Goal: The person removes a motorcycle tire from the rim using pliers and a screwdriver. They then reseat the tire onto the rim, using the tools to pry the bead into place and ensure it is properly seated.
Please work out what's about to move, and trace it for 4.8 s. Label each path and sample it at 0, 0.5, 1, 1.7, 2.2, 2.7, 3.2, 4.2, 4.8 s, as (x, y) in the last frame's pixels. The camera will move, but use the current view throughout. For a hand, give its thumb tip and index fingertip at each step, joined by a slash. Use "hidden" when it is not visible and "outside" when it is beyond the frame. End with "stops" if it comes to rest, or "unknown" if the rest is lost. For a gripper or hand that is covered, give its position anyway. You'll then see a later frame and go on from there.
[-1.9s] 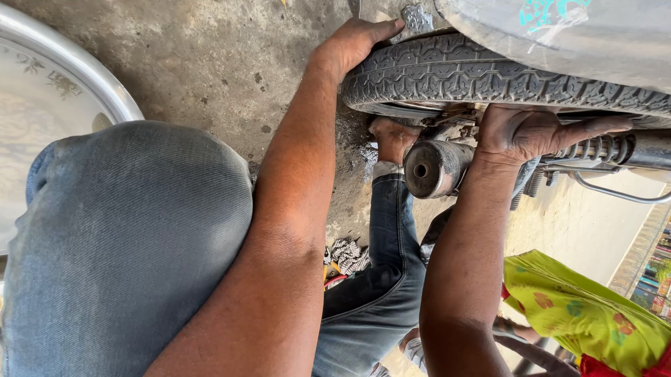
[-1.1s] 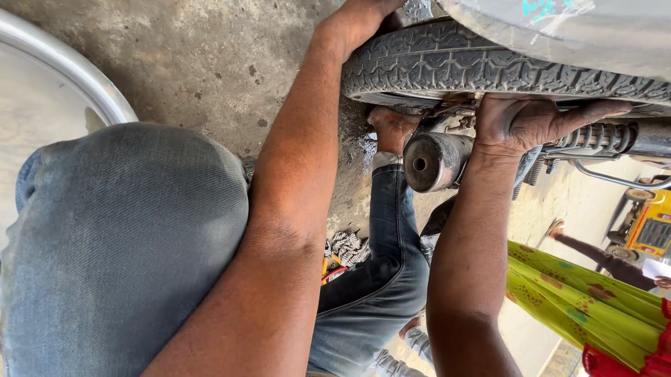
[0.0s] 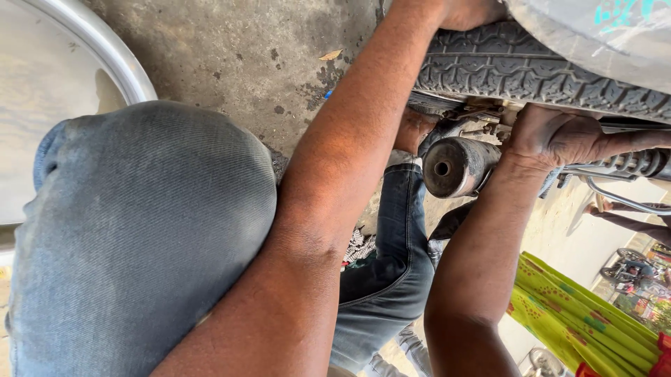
yellow-handled pliers: (344, 260) (344, 260) (344, 260) (344, 260) (344, 260) (344, 260) (344, 260) (477, 321) (530, 142)
motorcycle rear wheel with tire: (519, 73) (525, 82) (506, 83) (532, 101) (533, 109) (504, 103) (488, 79) (524, 121) (571, 94)
left hand: (490, 29)/(480, 20) (484, 51)/(481, 36) (464, 46)/(474, 28) (473, 7)/outside (510, 98)/(543, 39) (496, 75)/(520, 16) (541, 27)/outside (469, 94)/(515, 23) (478, 142)/(470, 122)
right hand: (660, 149)/(646, 57) (619, 125)/(583, 47) (590, 123)/(557, 46) (595, 135)/(571, 55) (555, 47)/(554, 25) unknown

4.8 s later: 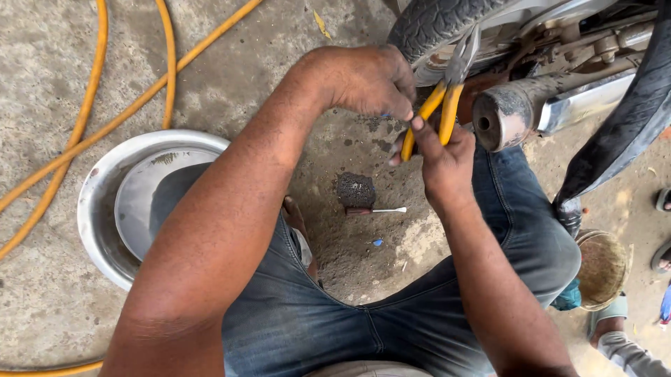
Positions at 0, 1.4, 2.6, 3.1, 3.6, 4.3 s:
yellow-handled pliers: (449, 90) (403, 60) (417, 66) (432, 99) (435, 153) (427, 122)
motorcycle rear wheel with tire: (461, 26) (510, 11) hidden hidden hidden (491, 66)
left hand: (402, 120)/(401, 107) (422, 30)/(423, 16) unknown
right hand: (420, 124)/(412, 128) (421, 80)/(405, 87) (430, 66)/(418, 91) (426, 121)/(416, 131) (413, 175)/(402, 157) (437, 130)/(393, 113)

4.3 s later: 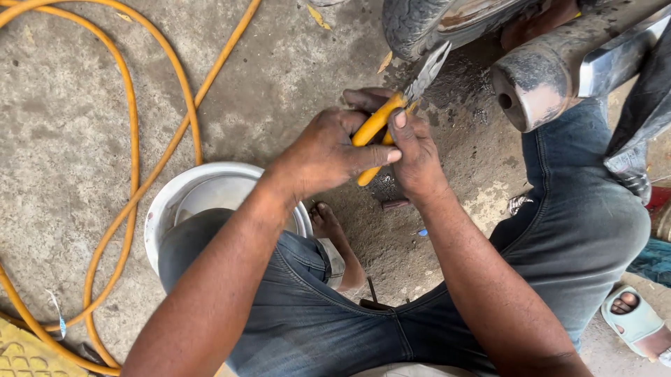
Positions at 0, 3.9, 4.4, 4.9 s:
yellow-handled pliers: (396, 105) hidden hidden (344, 73)
left hand: (399, 162)/(387, 147) (364, 96)/(369, 85) (345, 88)/(350, 88) (329, 101)/(338, 86)

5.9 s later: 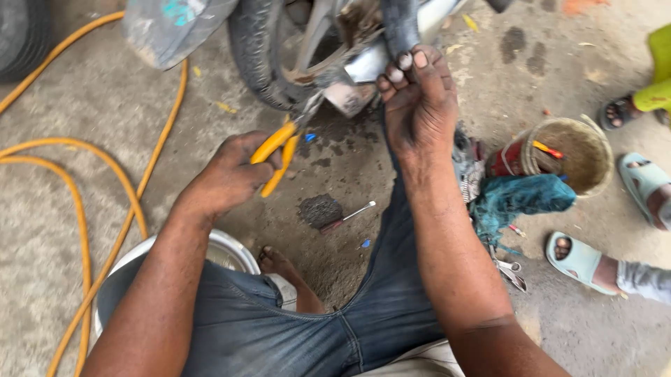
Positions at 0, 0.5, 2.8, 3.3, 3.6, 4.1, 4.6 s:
yellow-handled pliers: (288, 133) (265, 136) (285, 133) (279, 169) (276, 202) stops
motorcycle rear wheel with tire: (294, 47) (294, 47) (294, 47) (294, 47) (294, 47) outside (223, 3)
left hand: (273, 170)/(284, 161) (255, 164)/(264, 161) (282, 155)/(278, 147) (274, 176)/(271, 159) (229, 116)/(209, 95) (182, 72)/(200, 73) (184, 59)/(202, 54)
right hand: (423, 59)/(421, 58) outside (664, 190)/(663, 196) (521, 79)/(524, 87) outside outside outside

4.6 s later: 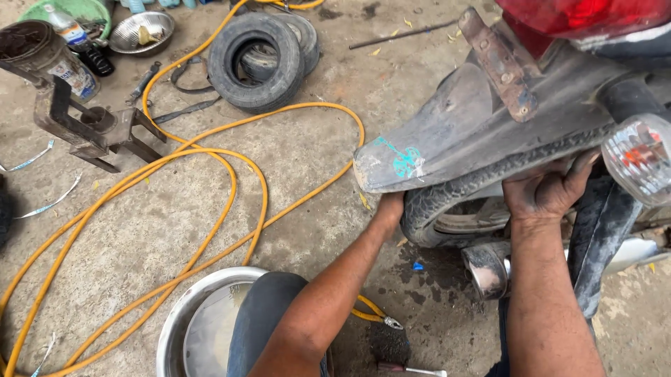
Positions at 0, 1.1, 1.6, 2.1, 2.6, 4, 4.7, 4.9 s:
black rubber inner tube: (598, 230) (598, 230) (598, 230) (598, 230) (598, 230) (598, 230) (580, 233) (453, 230)
motorcycle rear wheel with tire: (488, 194) (484, 191) (484, 191) (483, 213) (468, 207) (492, 209) stops
left hand: (407, 180)/(414, 181) (411, 179)/(415, 183) (411, 180)/(412, 180) (410, 186)/(409, 182) (414, 186)/(416, 185) (361, 252)/(360, 244) (425, 306)/(434, 265) (468, 337)/(471, 301)
right hand: (593, 155)/(568, 125) (596, 157)/(572, 117) (587, 153)/(563, 116) (600, 186)/(586, 150) (581, 182)/(548, 150) (616, 263)/(622, 276) (631, 202)/(608, 190) (491, 200)/(488, 190)

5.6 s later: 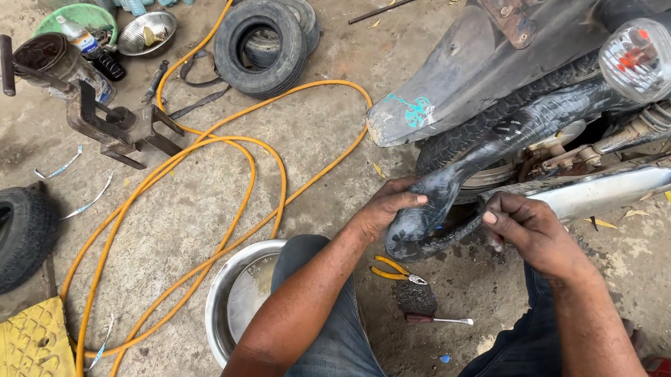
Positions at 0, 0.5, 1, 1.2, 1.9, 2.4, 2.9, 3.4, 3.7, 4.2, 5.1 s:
black rubber inner tube: (446, 186) (425, 154) (483, 200) (529, 229) (480, 190) (545, 234) (489, 186) (472, 151) (443, 144) (435, 158) (474, 150)
left hand: (422, 201)/(435, 191) (406, 159)/(418, 166) (425, 230)/(430, 229) (425, 217)/(450, 220) (441, 237)/(468, 229) (443, 268)/(471, 250) (450, 252)/(446, 216) (438, 199)/(412, 158) (394, 180)/(382, 159) (401, 183)/(394, 168) (465, 173)/(442, 147)
right hand: (491, 218)/(490, 232) outside/(614, 236) (608, 124)/(564, 121) (597, 129)/(568, 124) (584, 141)/(522, 157) (588, 202)/(575, 195) (576, 160)/(560, 144) (495, 168)/(497, 158) (426, 219)/(427, 202) (397, 260)/(410, 234) (396, 237)/(415, 225)

